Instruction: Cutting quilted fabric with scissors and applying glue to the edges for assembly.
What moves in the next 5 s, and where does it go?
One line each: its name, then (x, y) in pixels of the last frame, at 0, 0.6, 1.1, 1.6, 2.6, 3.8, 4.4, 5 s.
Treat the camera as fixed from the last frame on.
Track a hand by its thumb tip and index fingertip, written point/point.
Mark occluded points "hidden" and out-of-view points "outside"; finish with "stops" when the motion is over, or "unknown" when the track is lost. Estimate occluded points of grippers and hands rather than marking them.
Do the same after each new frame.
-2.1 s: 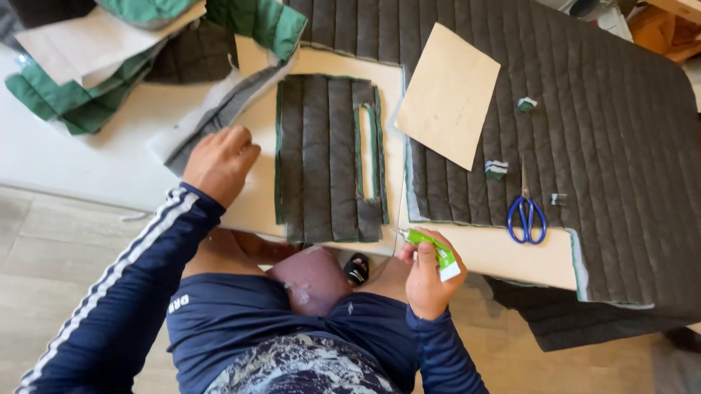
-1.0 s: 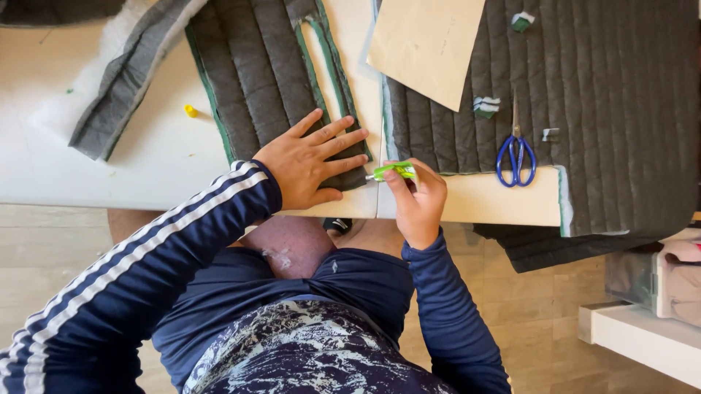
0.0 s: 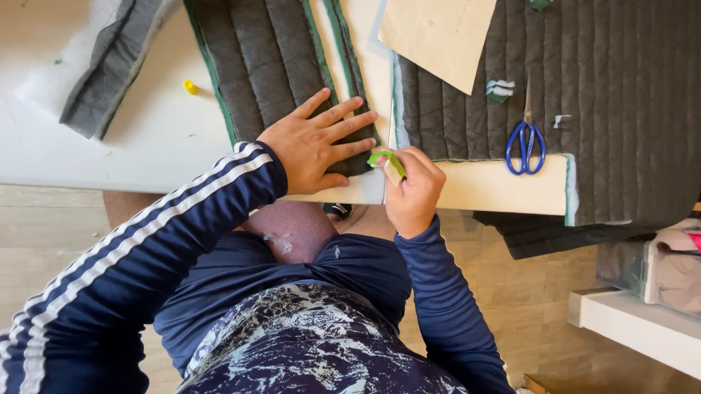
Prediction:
green glue tube: (387, 160) (379, 163) (379, 164) (392, 155) (363, 170) (444, 163) (430, 172) (440, 169)
dark quilted fabric panel with slot: (279, 63) (278, 67) (280, 70) (281, 71) (278, 79) (285, 127) (285, 127) (240, 113)
left hand: (349, 187)/(373, 144) (349, 186)/(374, 144) (348, 187)/(375, 143) (349, 186)/(373, 145) (351, 189)/(376, 142) (273, 92)/(265, 93) (320, 17)/(325, 19) (324, 166)/(326, 112)
right hand: (375, 155)/(376, 157) (372, 157)/(372, 159) (371, 154)/(372, 157) (382, 150)/(379, 157) (364, 163)/(357, 164) (439, 155)/(427, 149) (424, 168)/(416, 161) (437, 163)/(424, 155)

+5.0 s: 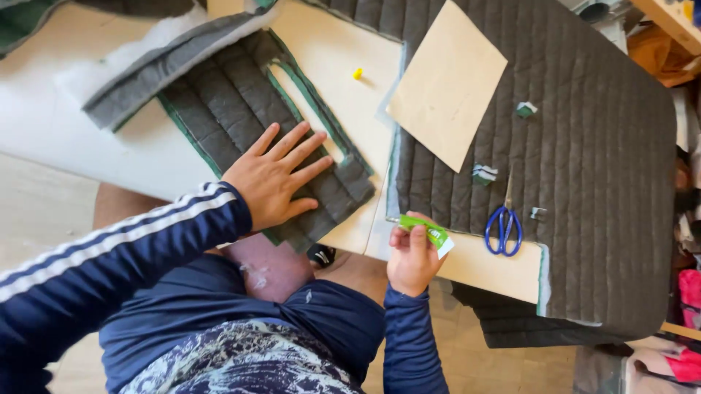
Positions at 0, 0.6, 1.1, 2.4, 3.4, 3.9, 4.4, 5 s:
green glue tube: (425, 231) (381, 209) (362, 201) (375, 182) (347, 216) (339, 228) (346, 209) (400, 178)
dark quilted fabric panel with slot: (263, 137) (242, 125) (219, 116) (224, 120) (238, 126) (232, 131) stops
left hand: (320, 205)/(332, 159) (338, 244)/(363, 168) (329, 239)/(358, 166) (328, 243)/(359, 168) (327, 244)/(357, 170) (324, 252)/(359, 170) stops
right hand: (423, 224)/(412, 215) (372, 208)/(376, 199) (355, 204)/(352, 193) (375, 176)/(372, 172) (349, 215)/(346, 201) (347, 216)/(337, 212) (351, 204)/(344, 200) (390, 175)/(386, 176)

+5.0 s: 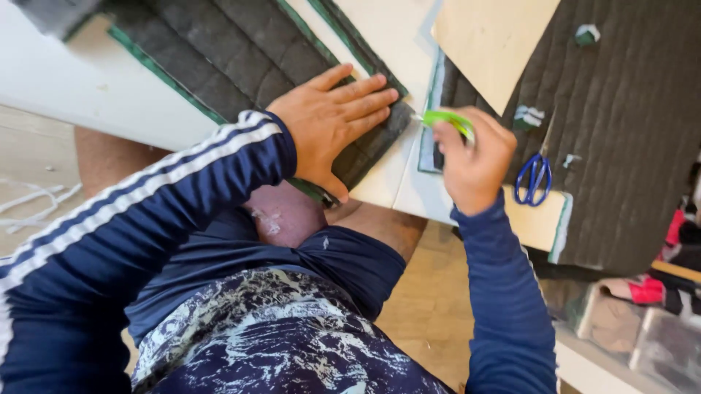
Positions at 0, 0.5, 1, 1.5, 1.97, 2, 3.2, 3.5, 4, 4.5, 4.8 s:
green glue tube: (448, 120) (413, 148) (365, 166) (373, 153) (376, 150) (378, 148) (395, 137) (415, 117) (416, 117) (402, 139) (381, 165)
dark quilted fabric panel with slot: (257, 60) (265, 36) (263, 46) (261, 49) (263, 47) (262, 47) (263, 46) (267, 45) (263, 50) (258, 48) (254, 49)
left hand: (350, 203)/(391, 106) (332, 156)/(366, 92) (330, 165)/(360, 98) stops
right hand: (438, 117)/(431, 118) (402, 147)/(395, 134) (362, 161)/(354, 149) (367, 154)/(360, 143) (380, 156)/(356, 147) (382, 156)/(357, 147) (390, 131)/(387, 123) (400, 113)/(396, 109) (404, 109)/(404, 102) (391, 133)/(391, 120) (369, 158)/(369, 144)

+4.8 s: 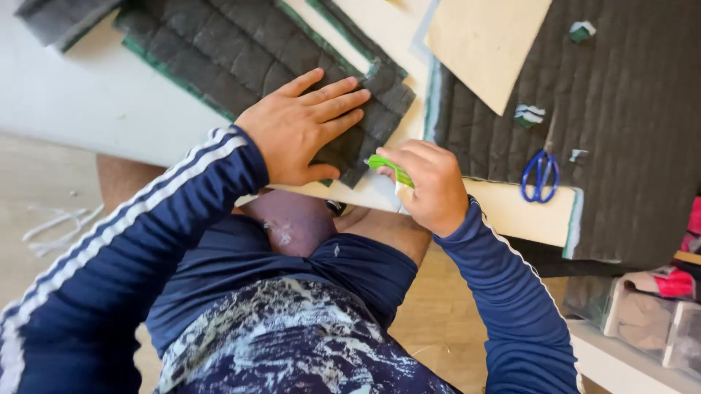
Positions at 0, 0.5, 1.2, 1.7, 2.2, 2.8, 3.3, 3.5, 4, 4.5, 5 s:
green glue tube: (390, 167) (364, 179) (395, 136) (484, 150) (461, 160) (494, 194) (492, 230) (464, 223) (456, 191) (558, 111) (559, 122)
small yellow glue cap: outside outside outside outside hidden hidden (444, 211) (434, 216) (419, 179) (536, 93) (539, 97)
dark quilted fabric panel with slot: (265, 63) (269, 57) (266, 60) (265, 57) (306, 65) (306, 65) (306, 65) (306, 65) (306, 65) (314, 80) (332, 74)
left hand: (337, 171)/(366, 103) (338, 170)/(366, 104) (338, 171)/(366, 102) (354, 156)/(372, 94) outside (474, 169)/(475, 161) (422, 215)/(430, 210) (420, 215)/(417, 209) (417, 192)/(425, 160) (353, 151)/(363, 82) (331, 141)/(380, 91)
right hand: (378, 161)/(378, 147) (363, 177)/(357, 165) (388, 143)/(375, 136) (474, 133)/(471, 119) (452, 150)/(451, 133) (477, 180)/(458, 158) (476, 232)/(448, 201) (451, 220)/(424, 195) (449, 179)/(448, 174) (557, 127)/(566, 125) (478, 178)/(475, 171)

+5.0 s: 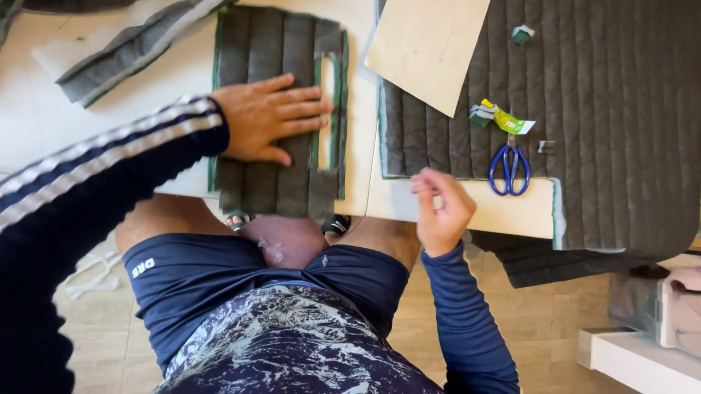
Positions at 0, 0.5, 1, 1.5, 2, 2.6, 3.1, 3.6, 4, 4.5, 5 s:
dark quilted fabric panel with slot: (279, 112) (277, 105) (271, 108) (267, 108) (271, 116) (267, 121) (273, 122) (271, 122) (270, 121) (266, 119) (264, 115)
left hand: (293, 167)/(328, 120) (208, 165)/(204, 158) (215, 201)/(219, 199) (218, 196)/(219, 200) (224, 194)/(220, 200) (226, 201)/(215, 211) (216, 205)/(206, 219) (285, 251)/(306, 231) (286, 234)/(305, 211) (270, 239)/(294, 215) (258, 240)/(264, 215)
right hand: (425, 181)/(422, 175) (345, 197)/(348, 198) (332, 193)/(334, 194) (335, 191)/(334, 193) (340, 190)/(339, 194) (339, 191)/(343, 194) (361, 191)/(363, 195) (323, 237)/(320, 228) (313, 227)/(311, 208) (319, 233)/(331, 205) (323, 225)/(336, 199)

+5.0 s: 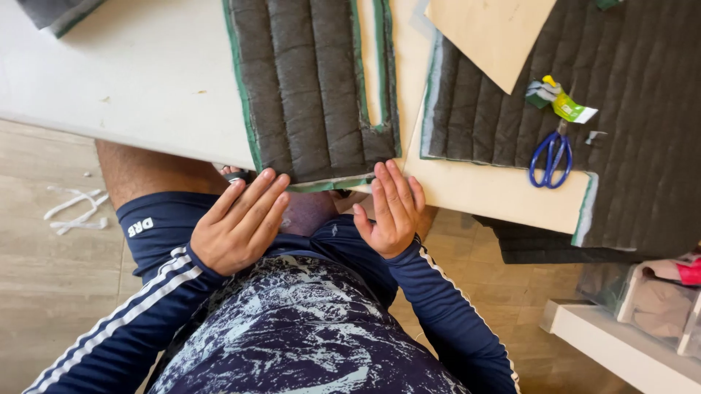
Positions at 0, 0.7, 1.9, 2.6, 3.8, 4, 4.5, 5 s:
green glue tube: (570, 107) (570, 107) (387, 238) (365, 243) (482, 173) (480, 173) (479, 170) (419, 163)
small yellow glue cap: (549, 80) (549, 80) hidden (318, 221) hidden hidden hidden hidden
dark quilted fabric panel with slot: (310, 74) (336, 42) (336, 42) (336, 42) (304, 43) (302, 59) (307, 52) (259, 39)
left hand: (284, 221)/(293, 194) (325, 225)/(315, 152) (362, 245)/(360, 239) (340, 240)/(342, 222) (316, 108)/(321, 85) (325, 123)/(334, 103) (391, 151)/(400, 123) (366, 177)/(398, 126)
right hand: (353, 207)/(372, 179) (530, 151)/(534, 135) (376, 285)/(359, 209) (349, 249)/(347, 220) (482, 163)/(477, 154) (477, 164)/(476, 154) (474, 164)/(475, 152) (404, 153)/(409, 140)

